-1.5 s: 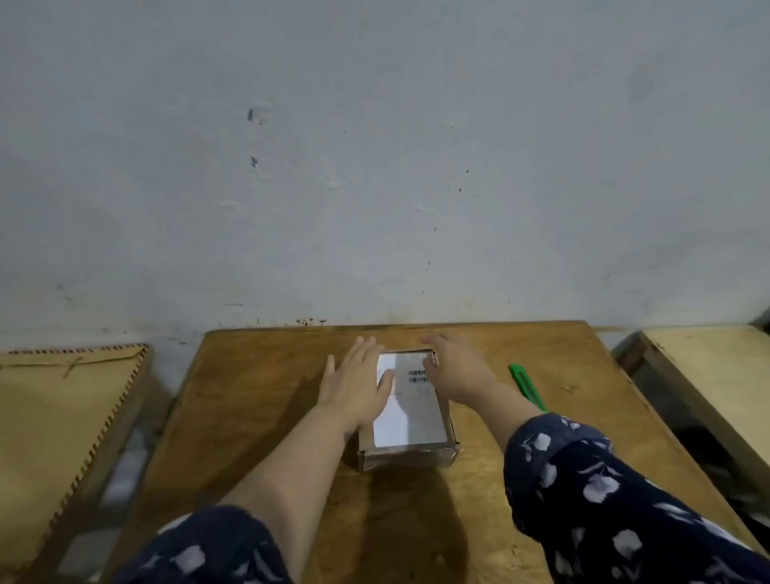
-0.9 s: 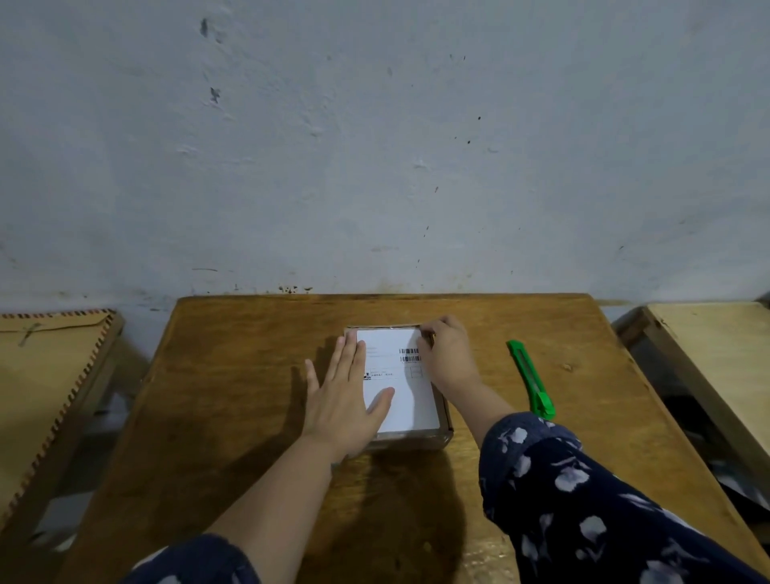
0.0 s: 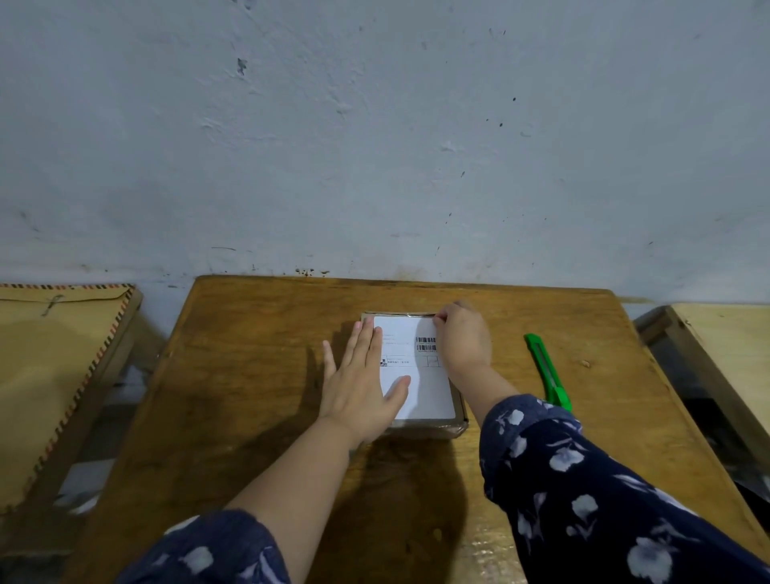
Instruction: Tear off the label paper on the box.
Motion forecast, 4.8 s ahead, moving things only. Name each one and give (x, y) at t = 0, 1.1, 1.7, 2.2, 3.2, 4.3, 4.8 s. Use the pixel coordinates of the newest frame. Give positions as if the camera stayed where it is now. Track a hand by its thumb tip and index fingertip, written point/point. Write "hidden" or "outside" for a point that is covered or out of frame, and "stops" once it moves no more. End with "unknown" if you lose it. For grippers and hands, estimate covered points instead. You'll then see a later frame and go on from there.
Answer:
right hand: (445, 313)/(441, 322) (446, 316)/(442, 320) (451, 317)/(448, 320) (446, 309)/(447, 315) (444, 319)/(446, 300) (440, 329)/(434, 330) (426, 346)/(421, 349)

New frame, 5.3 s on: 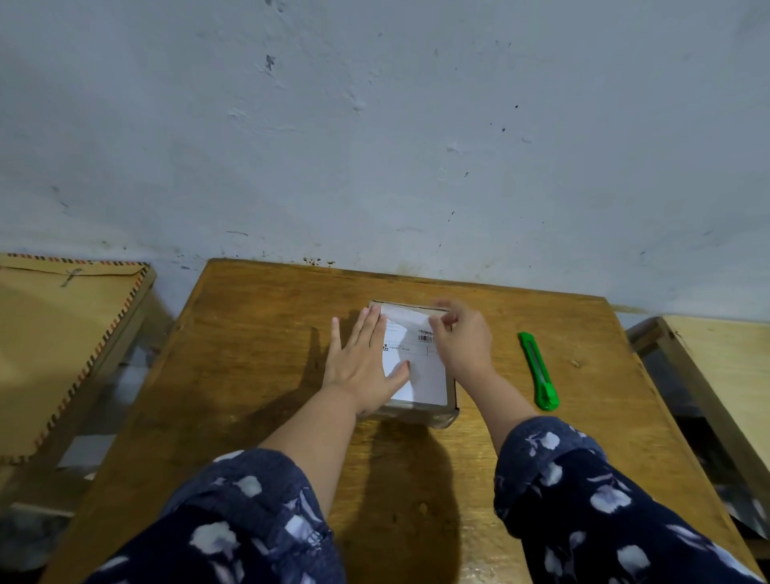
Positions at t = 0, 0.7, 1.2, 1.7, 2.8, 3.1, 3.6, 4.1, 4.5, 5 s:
small cardboard box: (411, 366) (411, 366) (407, 364) (408, 365) (405, 357) (405, 359) (403, 356) stops
white paper label: (414, 355) (413, 359) (414, 357) (410, 358) (402, 350) (392, 360) (395, 370) stops
left hand: (407, 354)/(380, 306) (405, 354)/(380, 305) (414, 351)/(382, 302) (418, 394)/(382, 315) (390, 381)/(374, 319) (361, 364)/(359, 328) (352, 362)/(353, 333) (353, 358)/(356, 327) (374, 372)/(365, 328) (369, 370)/(369, 333)
right hand: (431, 314)/(426, 303) (420, 311)/(419, 315) (426, 312)/(427, 314) (420, 310)/(420, 312) (430, 308)/(426, 305) (390, 331)/(374, 336) (362, 343)/(364, 346) (380, 334)/(383, 339) (379, 340)/(379, 340) (387, 340)/(386, 344)

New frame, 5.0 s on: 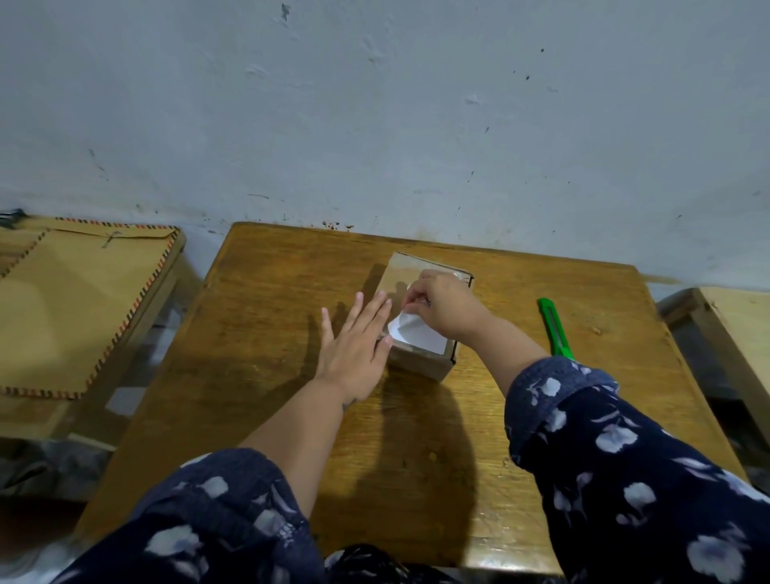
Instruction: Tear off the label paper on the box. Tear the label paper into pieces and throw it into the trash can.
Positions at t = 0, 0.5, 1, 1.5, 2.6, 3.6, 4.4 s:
white paper label: (419, 329) (436, 323) (483, 321) (561, 405) outside outside outside
left hand: (388, 330)/(389, 295) (388, 329)/(392, 294) (457, 324)/(458, 305) (566, 393)/(555, 389) outside outside outside
right hand: (406, 302)/(405, 306) (439, 289)/(437, 292) (502, 294)/(499, 298) (592, 392)/(607, 386) outside outside outside

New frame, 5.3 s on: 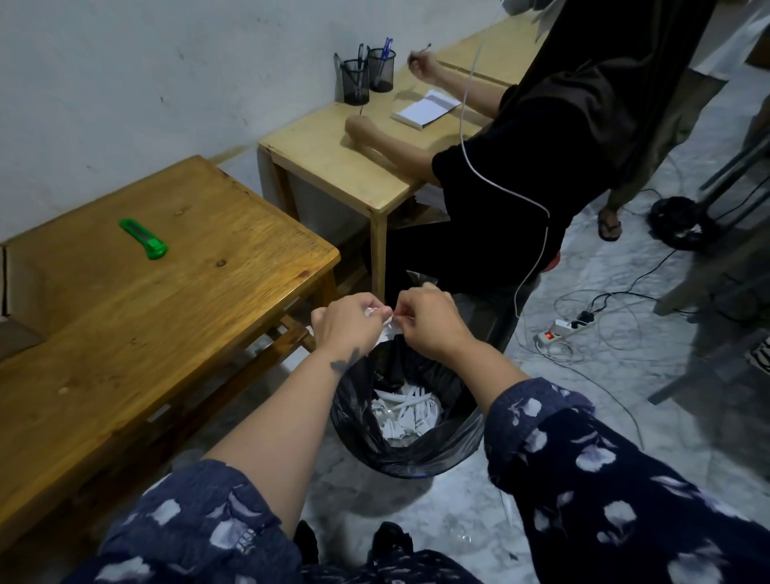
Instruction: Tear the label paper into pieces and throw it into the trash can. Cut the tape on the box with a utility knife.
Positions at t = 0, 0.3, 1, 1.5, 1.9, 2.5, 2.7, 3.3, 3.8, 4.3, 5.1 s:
small cardboard box: (12, 303) (12, 303) (12, 303) (12, 303) (12, 303) (12, 303) (12, 303) outside outside stops
white paper label: (389, 329) (397, 342) (411, 349) (409, 357) hidden hidden hidden hidden hidden hidden hidden
green utility knife: (143, 238) (143, 238) (143, 238) (143, 238) (143, 238) (143, 238) (143, 238) (122, 238) outside (16, 250) outside
left hand: (391, 306)/(386, 319) (376, 359)/(369, 341) (409, 328)/(401, 323) (410, 347)/(404, 338) (359, 308)/(365, 304) (78, 277)/(95, 271) outside/(3, 262) outside outside outside outside
right hand: (398, 316)/(400, 324) (413, 322)/(414, 330) (423, 336)/(425, 328) (444, 352)/(436, 342) (381, 313)/(375, 315) (152, 267)/(149, 276) (123, 255)/(123, 255) (122, 249)/(134, 229) outside (21, 249)/(10, 244) outside

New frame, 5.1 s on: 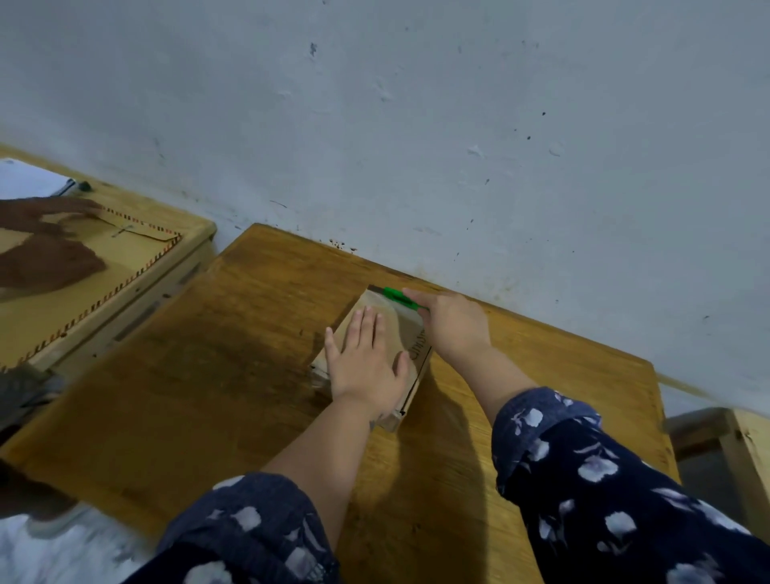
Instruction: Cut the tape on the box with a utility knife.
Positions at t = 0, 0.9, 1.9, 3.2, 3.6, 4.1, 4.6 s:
small cardboard box: (375, 355) (379, 355) (379, 353) (386, 350) (389, 351) stops
green utility knife: (407, 301) (419, 310) (457, 326) (391, 377) (319, 385) (299, 383) (333, 406)
left hand: (404, 346)/(379, 307) (404, 345)/(376, 308) (405, 345)/(377, 307) (339, 387)/(354, 331) (334, 385)/(349, 330) stops
right hand: (425, 303)/(404, 280) (447, 320)/(425, 290) (487, 331)/(458, 306) (418, 388)/(412, 360) (376, 394)/(367, 367) (368, 384)/(356, 361) (410, 410)/(394, 381)

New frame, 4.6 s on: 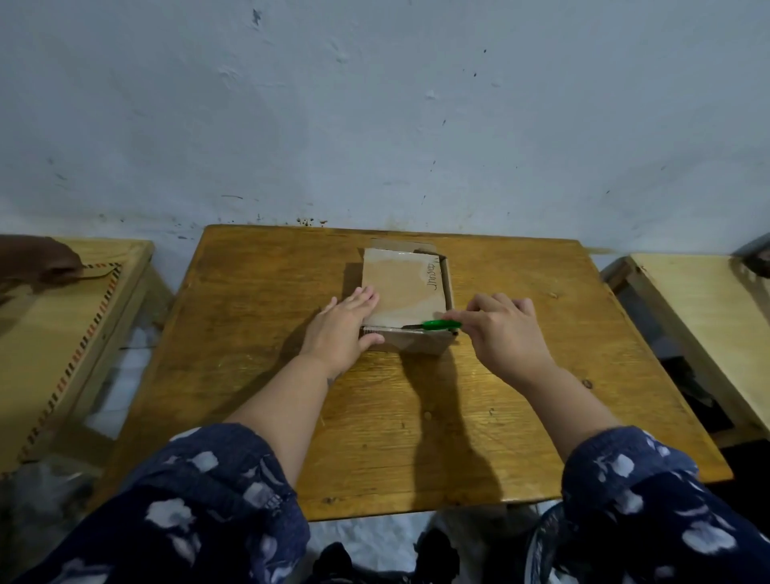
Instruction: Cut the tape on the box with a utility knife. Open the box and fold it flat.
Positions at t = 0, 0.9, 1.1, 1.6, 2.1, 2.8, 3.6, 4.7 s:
small cardboard box: (407, 297) (407, 296) (410, 295) (409, 294) (401, 299) (401, 302) (412, 309) (410, 388)
green utility knife: (442, 325) (525, 324) (523, 298) stops
left hand: (382, 332)/(378, 284) (415, 296)/(404, 269) (415, 297)/(403, 268) (410, 298)/(399, 273) (411, 300)/(392, 270) (406, 300)/(390, 272) (378, 293)/(370, 269) (354, 387)/(343, 348)
right hand: (467, 321)/(443, 307) (511, 331)/(530, 311) (519, 308)/(534, 296) (495, 281)/(501, 269) (452, 299)/(463, 289) (485, 320)/(493, 306) (488, 304)/(476, 291) (467, 400)/(462, 364)

